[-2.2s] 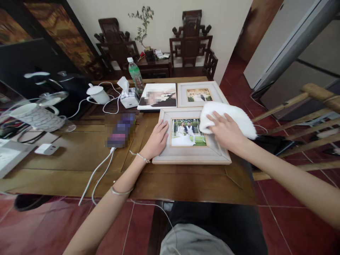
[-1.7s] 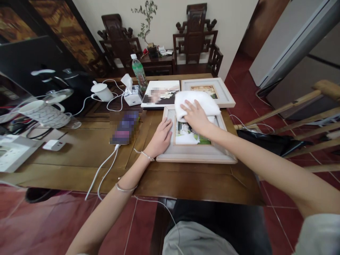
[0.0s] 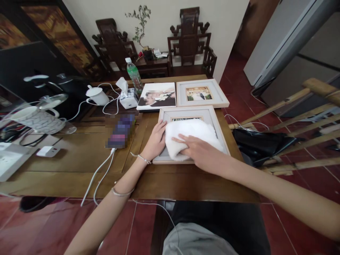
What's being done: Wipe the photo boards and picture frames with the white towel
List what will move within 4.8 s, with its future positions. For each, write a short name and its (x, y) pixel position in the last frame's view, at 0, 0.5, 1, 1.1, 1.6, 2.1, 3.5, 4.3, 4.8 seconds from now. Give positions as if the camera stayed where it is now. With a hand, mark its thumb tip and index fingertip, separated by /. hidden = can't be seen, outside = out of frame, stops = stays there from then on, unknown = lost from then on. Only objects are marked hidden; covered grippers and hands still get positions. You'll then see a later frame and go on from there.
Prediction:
white towel: (192, 138) (207, 111) (211, 148) (209, 147) (202, 111) (207, 151) (185, 119) (220, 148) (179, 106)
right hand: (192, 152)/(179, 154) (208, 120)/(198, 119) (205, 167)/(192, 164) (204, 166)/(189, 163) (200, 124)/(188, 123) (205, 171)/(187, 167) (175, 132)/(170, 132) (210, 168)/(198, 168) (178, 115)/(169, 118)

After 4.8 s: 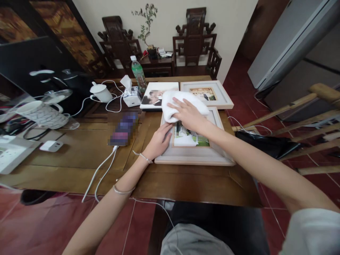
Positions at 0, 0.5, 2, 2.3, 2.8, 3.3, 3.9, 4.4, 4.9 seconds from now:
white towel: (183, 106) (214, 106) (190, 134) (190, 110) (195, 136) (195, 122) (200, 146) (202, 120) (207, 139)
left hand: (172, 133)/(176, 125) (171, 133)/(176, 126) (168, 125)/(171, 119) (173, 129)/(171, 117) (171, 128)/(172, 120) (169, 132)/(174, 124) stops
right hand: (182, 116)/(172, 117) (209, 115)/(200, 116) (173, 145)/(169, 143) (176, 120)/(174, 120) (189, 152)/(181, 153) (189, 133)/(180, 131) (192, 163)/(186, 164) (200, 134)/(189, 134) (202, 156)/(191, 154)

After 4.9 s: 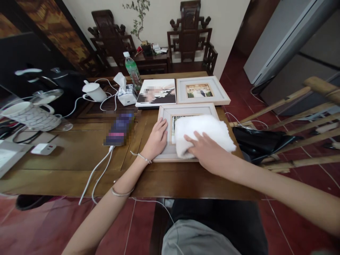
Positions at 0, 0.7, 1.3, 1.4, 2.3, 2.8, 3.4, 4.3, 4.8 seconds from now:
white towel: (204, 135) (207, 97) (213, 146) (211, 147) (191, 105) (226, 115) (224, 145) (212, 114) (211, 139)
right hand: (200, 153)/(189, 152) (205, 111)/(194, 113) (210, 163)/(196, 163) (211, 164)/(194, 164) (188, 115)/(182, 118) (223, 127)/(212, 130) (215, 164)/(203, 162) (206, 128)/(200, 127) (209, 155)/(193, 150)

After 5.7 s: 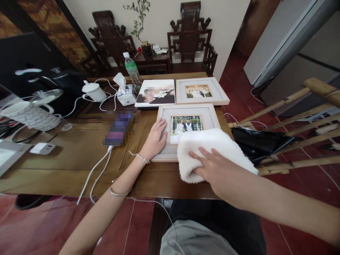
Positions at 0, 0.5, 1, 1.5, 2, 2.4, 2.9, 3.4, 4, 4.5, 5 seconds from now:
white towel: (214, 154) (200, 107) (209, 142) (184, 135) (179, 117) (182, 145) (230, 140) (177, 106) (222, 107) (230, 150) (194, 109)
left hand: (167, 132)/(169, 123) (167, 132)/(170, 123) (167, 132)/(170, 122) (162, 124)/(165, 116) (162, 127)/(159, 109) (156, 123)/(164, 113) (170, 132)/(172, 124) (170, 132)/(173, 125) (170, 133)/(172, 125) (169, 132)/(170, 125) (165, 129)/(167, 118)
right hand: (210, 177)/(191, 172) (201, 120)/(186, 117) (208, 158)/(191, 158) (173, 152)/(169, 154) (167, 128)/(162, 126) (165, 161)/(165, 159) (218, 153)/(210, 158) (168, 118)/(166, 118) (215, 118)/(207, 119) (225, 168)/(206, 167) (189, 125)/(179, 121)

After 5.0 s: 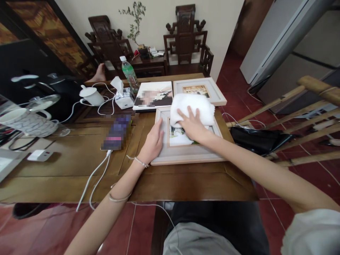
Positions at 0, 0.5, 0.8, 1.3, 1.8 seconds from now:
white towel: (192, 110) (216, 146) (214, 113) (212, 148) (222, 138)
left hand: (164, 131)/(166, 120) (168, 133)/(170, 127) (167, 133)/(171, 127) (161, 132)/(157, 119) (164, 133)/(162, 129)
right hand: (187, 127)/(178, 123) (218, 161)/(202, 166) (211, 130)/(199, 127) (224, 168)/(205, 171) (239, 159)/(223, 165)

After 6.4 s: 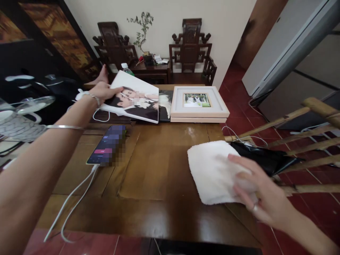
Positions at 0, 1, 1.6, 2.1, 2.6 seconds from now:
white towel: (219, 171) (322, 198) (273, 154) (215, 155) (209, 159)
white photo board with couple portrait: (133, 98) (166, 165) (182, 154) (178, 150) (178, 150)
left hand: (124, 92)/(116, 95) (163, 142)/(168, 138) (179, 144)/(178, 133) (171, 140)/(169, 126) (161, 153)/(165, 141)
right hand: (237, 186)/(231, 178) outside (273, 154)/(288, 138) (209, 177)/(200, 175) (207, 178)/(195, 179)

